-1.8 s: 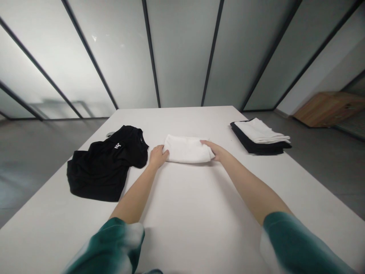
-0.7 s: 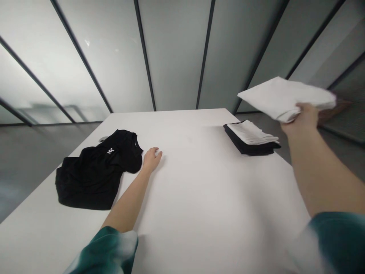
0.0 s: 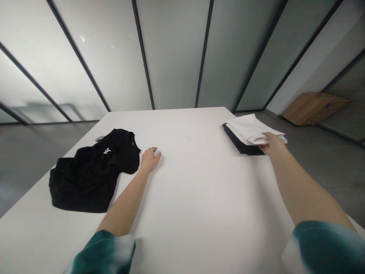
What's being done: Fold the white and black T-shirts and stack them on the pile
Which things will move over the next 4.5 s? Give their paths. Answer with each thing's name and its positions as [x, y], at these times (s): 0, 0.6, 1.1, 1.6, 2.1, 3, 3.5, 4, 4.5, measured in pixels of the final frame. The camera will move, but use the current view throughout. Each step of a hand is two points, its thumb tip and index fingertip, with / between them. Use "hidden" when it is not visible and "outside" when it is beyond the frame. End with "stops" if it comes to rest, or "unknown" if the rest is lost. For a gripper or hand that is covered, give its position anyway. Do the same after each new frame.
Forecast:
left hand: [159, 153]/[157, 149] [160, 154]/[158, 149] [160, 155]/[158, 150] [160, 155]/[158, 150] [160, 155]/[158, 151] [160, 155]/[158, 151] [160, 155]/[158, 151] [160, 155]/[158, 151] [142, 151]/[134, 149]
right hand: [260, 135]/[265, 134] [236, 146]/[240, 148] [203, 152]/[205, 153] [208, 149]/[210, 150] stops

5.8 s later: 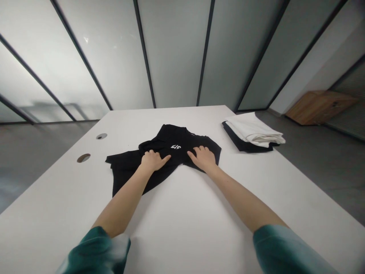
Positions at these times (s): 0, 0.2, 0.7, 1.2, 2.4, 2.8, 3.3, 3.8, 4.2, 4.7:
black T-shirt with white and yellow print: [165, 155] [170, 156] [179, 166] [177, 165] [180, 159] [179, 157] [185, 170] [188, 176] stops
left hand: [170, 156]/[158, 158] [175, 162]/[165, 163] [176, 153]/[173, 146] [135, 141]/[135, 143] [160, 175]/[156, 171] [156, 176]/[156, 178] [163, 153]/[159, 147] [165, 162]/[158, 150] [150, 149]/[147, 145] [143, 148]/[135, 146]
right hand: [189, 151]/[193, 150] [192, 150]/[197, 148] [195, 149]/[203, 141] [212, 147]/[213, 140] [210, 163]/[210, 164] [213, 170]/[212, 173] [206, 151]/[204, 146] [201, 165]/[204, 155] [213, 144]/[214, 142] [217, 143]/[222, 141]

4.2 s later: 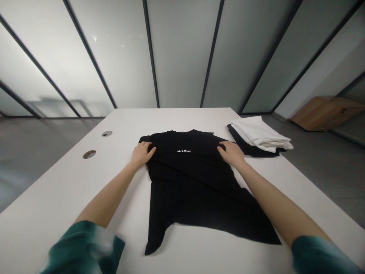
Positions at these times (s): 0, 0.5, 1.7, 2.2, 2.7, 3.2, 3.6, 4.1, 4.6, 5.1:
left hand: [155, 148]/[151, 144] [147, 147]/[139, 145] [168, 156]/[166, 148] [169, 155]/[167, 148] [169, 156]/[166, 148] [168, 155]/[166, 148] [150, 145]/[145, 145] [141, 148]/[137, 146] [148, 138]/[150, 134] [168, 146]/[169, 142]
right hand: [218, 147]/[219, 144] [222, 145]/[226, 144] [229, 135]/[227, 129] [191, 145]/[187, 142] [200, 146]/[206, 140] [218, 144]/[216, 145] [220, 147]/[217, 149] stops

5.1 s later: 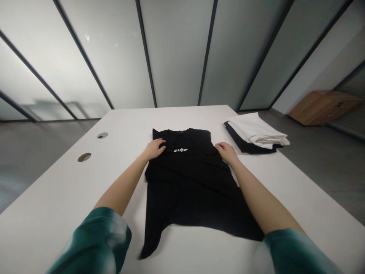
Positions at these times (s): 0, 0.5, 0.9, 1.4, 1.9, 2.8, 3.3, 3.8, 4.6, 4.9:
black T-shirt with white and yellow print: [189, 177] [190, 178] [190, 179] [190, 179] [190, 168] [188, 161] [187, 154] [190, 167] stops
left hand: [165, 146]/[166, 142] [154, 145]/[155, 142] [157, 137]/[158, 138] [153, 119]/[156, 123] [164, 147]/[157, 139] [165, 195]/[167, 188] [152, 176]/[157, 178] [147, 168]/[152, 160] [150, 156]/[152, 153] [150, 144]/[150, 146]
right hand: [216, 146]/[214, 147] [216, 147]/[213, 148] [209, 140]/[209, 138] [207, 119]/[206, 120] [209, 146]/[210, 138] [225, 190]/[221, 177] [232, 175]/[227, 176] unknown

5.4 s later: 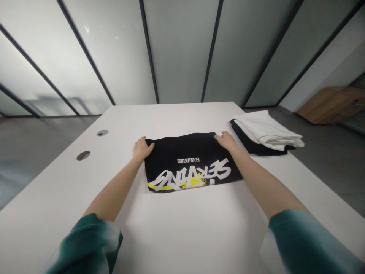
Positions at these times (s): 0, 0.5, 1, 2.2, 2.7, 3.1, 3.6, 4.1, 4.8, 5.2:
black T-shirt with white and yellow print: [189, 161] [188, 160] [190, 161] [189, 167] [189, 166] [189, 166] [194, 157] [197, 117] [191, 155] [191, 156]
left hand: [153, 143]/[146, 138] [158, 161]/[146, 156] [154, 175]/[152, 169] [145, 176]/[144, 175] [184, 142]/[182, 138] [185, 143]/[183, 142] [176, 121]/[176, 117] [167, 115]/[167, 115] [170, 157]/[171, 151] [170, 158]/[171, 151]
right hand: [214, 136]/[219, 133] [220, 156]/[229, 158] [236, 162]/[238, 163] [244, 170]/[242, 167] [220, 196]/[213, 185] [200, 191]/[196, 189] [240, 153]/[238, 152] [235, 127]/[233, 123] [214, 153]/[212, 150] [215, 152]/[213, 149]

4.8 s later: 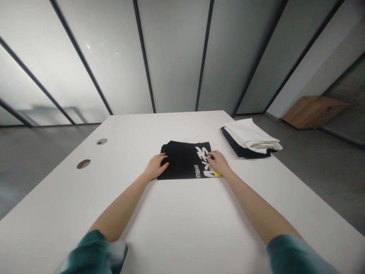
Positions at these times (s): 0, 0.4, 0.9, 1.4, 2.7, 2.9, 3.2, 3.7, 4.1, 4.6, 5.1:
black T-shirt with white and yellow print: [187, 161] [187, 161] [188, 160] [186, 157] [183, 158] [183, 157] [184, 157] [183, 152] [184, 152] [189, 163] [187, 160]
left hand: [167, 163]/[168, 157] [167, 163]/[168, 157] [172, 180]/[171, 157] [160, 160]/[158, 155] [176, 174]/[172, 160] [176, 174]/[172, 161] [176, 181]/[176, 165] [174, 167]/[173, 168] [169, 171]/[173, 170] [172, 162]/[169, 152] [169, 160]/[170, 157]
right hand: [208, 158]/[206, 155] [209, 157]/[207, 154] [207, 158]/[207, 151] [207, 159]/[207, 159] [196, 168]/[195, 165] [196, 171]/[195, 165] [193, 173]/[197, 171] [194, 175]/[188, 167] [203, 166]/[198, 164] [203, 156]/[204, 153] [203, 156]/[201, 152]

